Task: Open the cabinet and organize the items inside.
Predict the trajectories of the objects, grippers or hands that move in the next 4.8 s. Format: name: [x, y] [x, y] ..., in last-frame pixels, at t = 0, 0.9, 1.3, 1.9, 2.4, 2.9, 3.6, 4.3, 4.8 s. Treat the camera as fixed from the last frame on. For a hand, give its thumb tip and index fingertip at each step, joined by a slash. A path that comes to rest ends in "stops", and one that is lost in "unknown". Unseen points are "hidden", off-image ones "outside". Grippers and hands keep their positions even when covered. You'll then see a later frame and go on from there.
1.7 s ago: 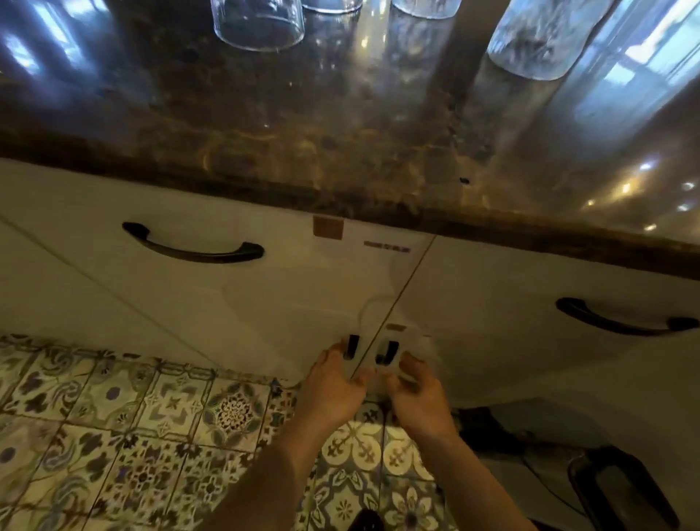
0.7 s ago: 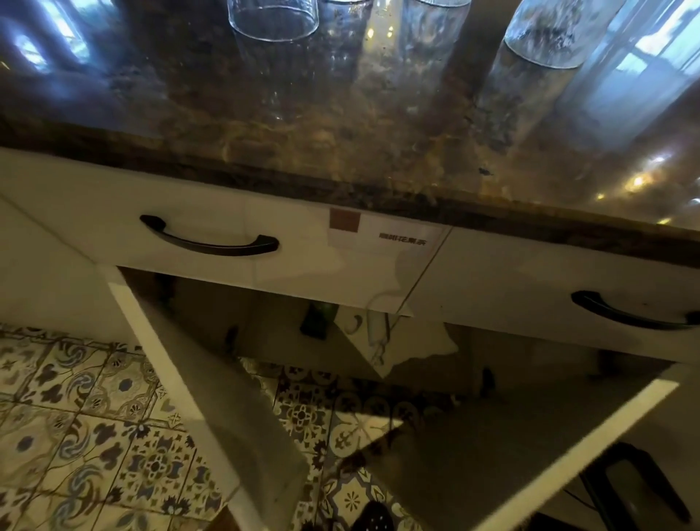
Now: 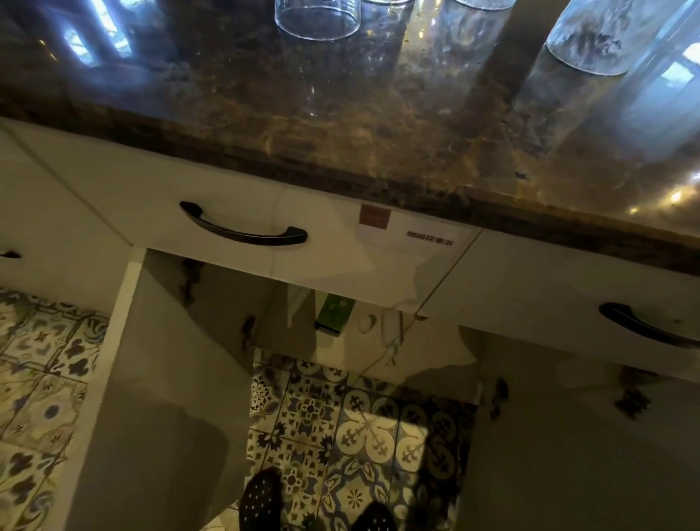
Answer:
green box with black end: [334, 313] [334, 313] [334, 313] [334, 313] [337, 319] [339, 308] [309, 311] [290, 315] [277, 314]

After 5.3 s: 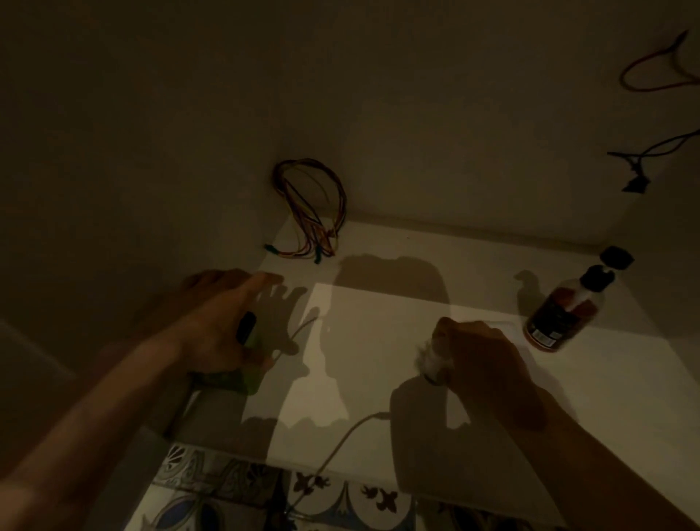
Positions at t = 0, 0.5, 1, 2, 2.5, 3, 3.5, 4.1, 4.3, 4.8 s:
small white bottle: [434, 361] [287, 292] hidden hidden hidden [239, 308] stops
white pump bottle: [505, 365] [505, 365] [505, 365] [495, 366] [481, 352] [381, 330] [326, 282] [273, 261] [268, 271] [263, 269]
left hand: [280, 367]/[285, 281] [213, 269]/[228, 226] [214, 272]/[224, 229] [265, 274]/[278, 238] [314, 282]/[324, 243] [379, 369]/[393, 264] [326, 299]/[319, 251] [250, 261]/[231, 204] [241, 264]/[230, 211] [244, 273]/[213, 214]
right hand: [441, 352]/[444, 341] [275, 306]/[282, 282] [234, 293]/[227, 299] [489, 359]/[522, 327] [483, 384]/[504, 319] [377, 361]/[378, 278] [320, 278]/[337, 192] [276, 279]/[287, 244] [266, 293]/[279, 266] [255, 300]/[272, 266]

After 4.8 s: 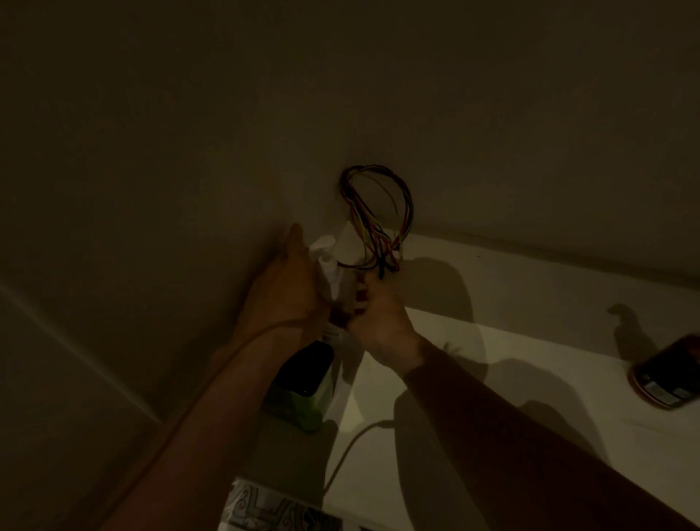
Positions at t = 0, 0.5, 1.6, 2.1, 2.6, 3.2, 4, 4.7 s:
red bottle with black pump: [667, 374] [667, 374] [679, 353] [434, 298] [377, 277] [368, 271] [348, 255] [361, 237]
left hand: [322, 291]/[292, 223] [408, 292]/[402, 219] [497, 361]/[496, 297] [424, 333]/[422, 269] [346, 317]/[327, 258] [334, 308]/[319, 254] [335, 316]/[317, 259] [448, 317]/[406, 242]
right hand: [325, 320]/[343, 282] [593, 337]/[610, 312] [655, 355]/outside [419, 304]/[438, 276] [372, 282]/[372, 274] [365, 286]/[366, 242] [367, 267]/[360, 247] [443, 326]/[453, 273]

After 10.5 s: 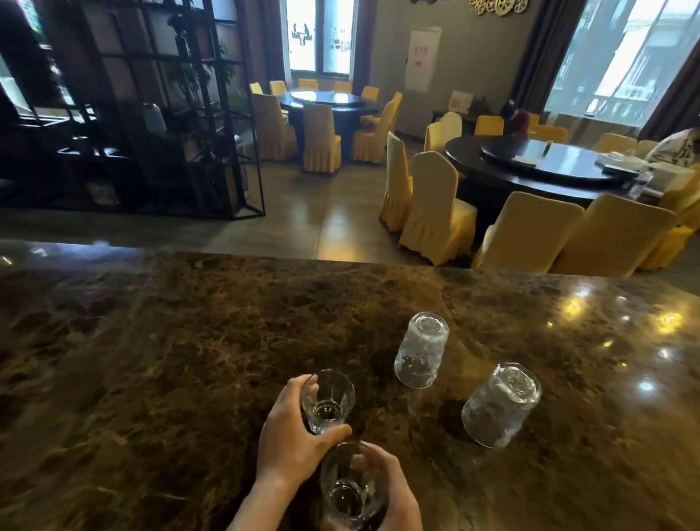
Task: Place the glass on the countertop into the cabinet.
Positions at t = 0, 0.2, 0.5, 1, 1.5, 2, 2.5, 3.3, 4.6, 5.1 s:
tall textured glass: [421, 349] [421, 349] [421, 349] [430, 345] [440, 341] [452, 352] [448, 360] stops
tall textured glass: [501, 405] [501, 405] [501, 405] [501, 405] [501, 405] [501, 405] [504, 405] [518, 414] [469, 431] [468, 424]

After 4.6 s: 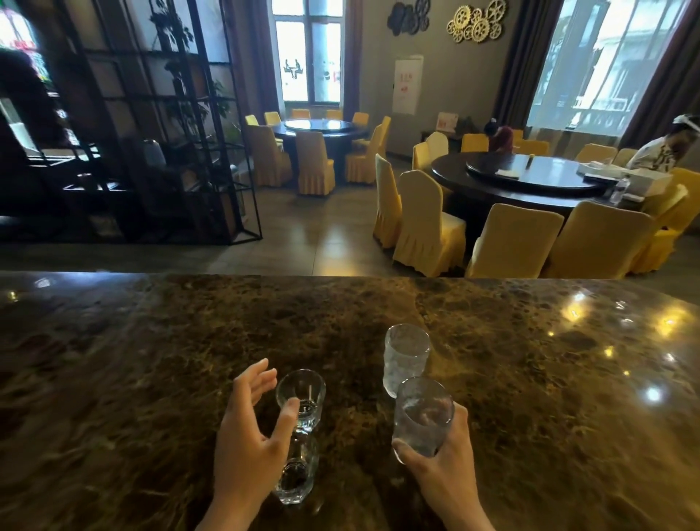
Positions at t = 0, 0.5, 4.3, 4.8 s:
short clear glass: [302, 400] [302, 400] outside outside
short clear glass: [293, 469] [293, 469] hidden outside
left hand: [300, 401]/[272, 363] [309, 493]/[252, 407] outside outside
right hand: [388, 448]/[427, 402] [390, 460]/[445, 424] unknown

